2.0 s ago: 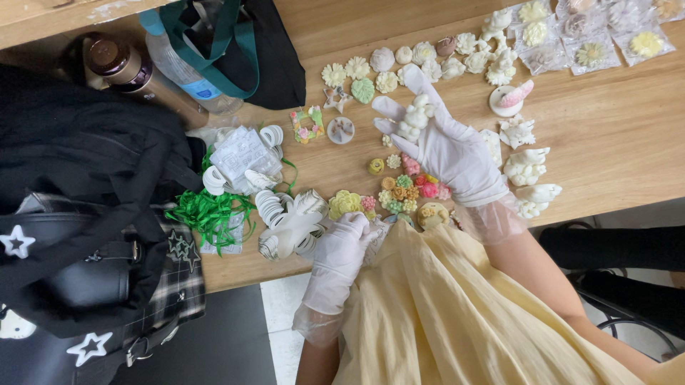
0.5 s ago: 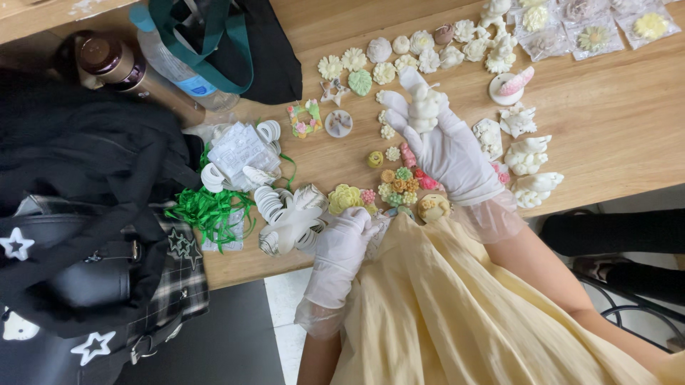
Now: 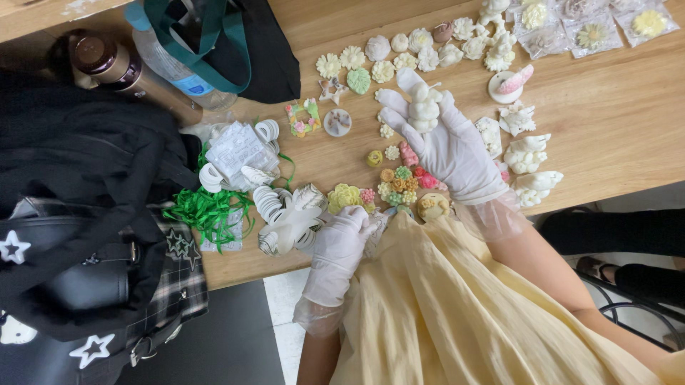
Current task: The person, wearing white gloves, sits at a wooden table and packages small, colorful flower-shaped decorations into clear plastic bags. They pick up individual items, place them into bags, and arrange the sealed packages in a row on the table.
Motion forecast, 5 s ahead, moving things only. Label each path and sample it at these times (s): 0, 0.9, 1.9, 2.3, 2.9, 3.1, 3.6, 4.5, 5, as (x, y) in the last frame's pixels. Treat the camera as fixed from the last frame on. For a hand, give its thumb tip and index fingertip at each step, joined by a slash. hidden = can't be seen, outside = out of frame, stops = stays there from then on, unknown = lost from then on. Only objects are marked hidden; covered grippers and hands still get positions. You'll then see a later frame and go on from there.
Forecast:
white figurine candle: (424, 108) (480, 76) (452, 97) (430, 113) (410, 132) (389, 155) (390, 204) (388, 190) (387, 182)
clear printed plastic bag: (377, 230) (374, 228) (376, 223) (367, 204) (376, 173) (374, 177) (382, 221) (394, 213) (346, 188)
left hand: (375, 228)/(364, 225) (374, 226)/(363, 224) (377, 223)/(364, 221) (365, 203)/(353, 200) (367, 183)/(364, 172) (368, 181)/(368, 172) (379, 220)/(373, 214) (381, 218)/(384, 214) (397, 197)/(398, 182)
right hand: (447, 94)/(405, 78) (503, 73)/(466, 62) (490, 90)/(449, 85) (454, 110)/(404, 90) (417, 152)/(394, 107) (395, 170)/(375, 130) (396, 221)/(385, 202) (393, 222)/(383, 212) (400, 185)/(389, 175)

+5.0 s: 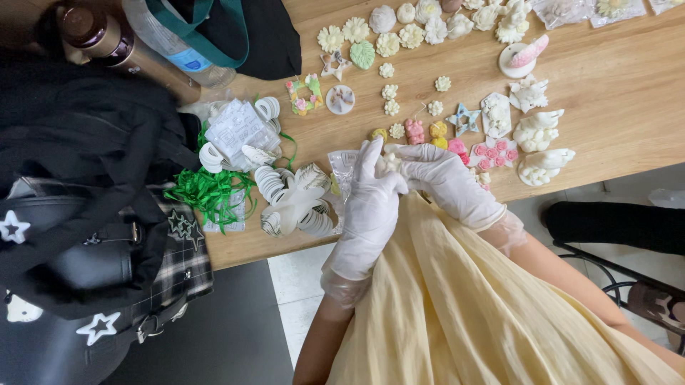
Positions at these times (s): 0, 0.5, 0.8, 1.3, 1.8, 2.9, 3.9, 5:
white figurine candle: (390, 165) (397, 166) (393, 165) (398, 159) (404, 154) (396, 159) (402, 158) (394, 151)
clear printed plastic bag: (348, 171) (352, 167) (351, 168) (359, 162) (376, 152) (384, 167) (399, 172) (401, 153)
left hand: (400, 179)/(400, 164) (397, 189)/(400, 194) (398, 188)/(400, 192) (408, 189)/(410, 193) (364, 168)/(329, 131) (397, 179)/(384, 140) (400, 176)/(385, 135) (405, 171)/(384, 145)
right hand: (403, 167)/(391, 158) (399, 184)/(390, 171) (399, 180)/(392, 166) (408, 173)/(408, 159) (414, 167)/(403, 152) (412, 182)/(416, 178) (423, 162)/(404, 158) (417, 157)/(414, 155)

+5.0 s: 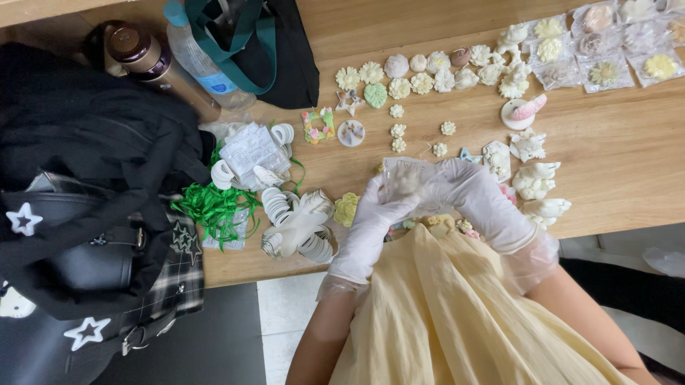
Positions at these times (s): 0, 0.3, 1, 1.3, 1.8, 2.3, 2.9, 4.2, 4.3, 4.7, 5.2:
white figurine candle: (405, 182) (404, 189) (403, 193) (397, 189) (402, 184) (438, 220) (408, 201) hidden hidden (618, 224) outside
clear printed plastic bag: (411, 184) (414, 193) (415, 201) (416, 191) (407, 173) (430, 201) (411, 188) (480, 194) (505, 194) (613, 219) outside
left hand: (414, 202)/(395, 175) (418, 208)/(404, 175) (422, 213)/(412, 180) (405, 200)/(394, 178) (396, 191)/(370, 160) (416, 208)/(410, 196) (391, 179)/(381, 195) (491, 200)/(488, 147) (515, 199)/(509, 145) (608, 202)/(607, 196) outside
right hand: (426, 190)/(424, 187) (426, 199)/(425, 197) (428, 195)/(420, 193) (434, 175)/(422, 173) (438, 161)/(429, 165) (452, 168)/(430, 171) (432, 168)/(426, 165) (501, 207)/(492, 182) (537, 202)/(527, 184) (655, 204)/(643, 193) outside

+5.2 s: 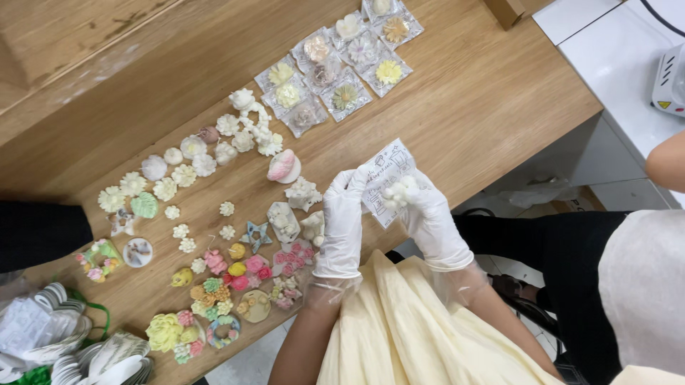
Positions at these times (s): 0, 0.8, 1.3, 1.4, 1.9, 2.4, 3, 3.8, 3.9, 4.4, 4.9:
white figurine candle: (400, 192) (427, 65) (410, 58) (410, 55) (399, 50) (399, 50) hidden hidden hidden hidden hidden
clear printed plastic bag: (390, 181) (422, 59) (407, 57) (408, 55) (400, 51) (400, 51) hidden hidden hidden hidden hidden
clear printed plastic bag: hidden hidden hidden hidden hidden hidden hidden outside outside outside (12, 371)
left hand: (359, 171)/(371, 174) (339, 233)/(341, 230) (344, 229)/(345, 226) (343, 231)/(345, 227) (347, 225)/(345, 221) (294, 235)/(288, 229) (53, 371)/(10, 380) outside outside outside outside
right hand: (404, 185)/(393, 174) (430, 45)/(431, 51) (414, 41)/(417, 45) (410, 41)/(410, 43) (422, 48)/(430, 53) (331, 171)/(322, 165) (176, 293)/(172, 294) (122, 330)/(122, 331) (91, 348)/(85, 325) outside (19, 360)/(22, 358)

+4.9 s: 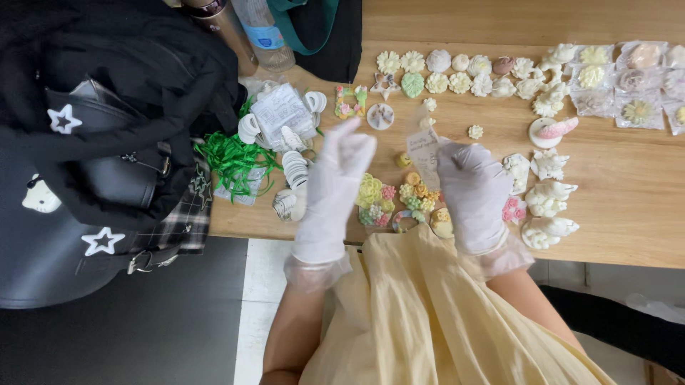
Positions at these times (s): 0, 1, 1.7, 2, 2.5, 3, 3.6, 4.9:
clear printed plastic bag: (425, 156) (429, 190) (421, 193) (423, 198) (430, 216) (427, 227) (364, 219) (371, 222)
pink bear candle: (440, 169) (440, 169) (440, 169) (440, 169) (440, 169) (440, 169) (441, 169) (461, 136)
left hand: (376, 151)/(358, 123) (422, 214)/(432, 196) (436, 212)/(427, 212) (424, 213)/(419, 214) (433, 263)/(426, 172) (434, 240)/(429, 195) (380, 235)/(361, 193) (385, 241)/(368, 199)
right hand: (443, 153)/(444, 153) (432, 187)/(423, 182) (415, 210)/(406, 186) (428, 203)/(426, 196) (439, 207)/(431, 203) (437, 221)/(426, 213) (435, 155)/(454, 163) (500, 124)/(477, 131)

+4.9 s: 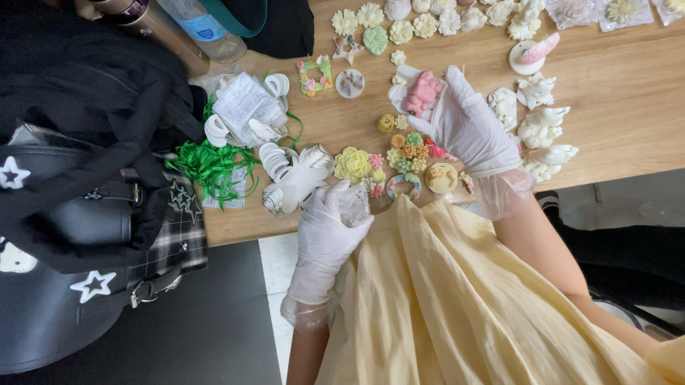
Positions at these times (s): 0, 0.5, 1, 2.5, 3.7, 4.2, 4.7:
clear printed plastic bag: (352, 203) (358, 196) (367, 186) (440, 169) (456, 151) (462, 152) (462, 150)
pink bear candle: (422, 93) (428, 80) (447, 78) (530, 52) (547, 62) (560, 56) (560, 57)
left hand: (371, 218)/(344, 181) (374, 212)/(349, 174) (381, 203)/(359, 164) (452, 182)/(435, 144) (469, 165)/(449, 132) (472, 163)/(454, 130) (472, 160)/(454, 127)
right hand: (455, 72)/(434, 85) (451, 81)/(422, 38) (466, 82)/(433, 57) (553, 50)/(533, 33) (566, 64)/(526, 41) (572, 58)/(557, 43) (577, 50)/(529, 32)

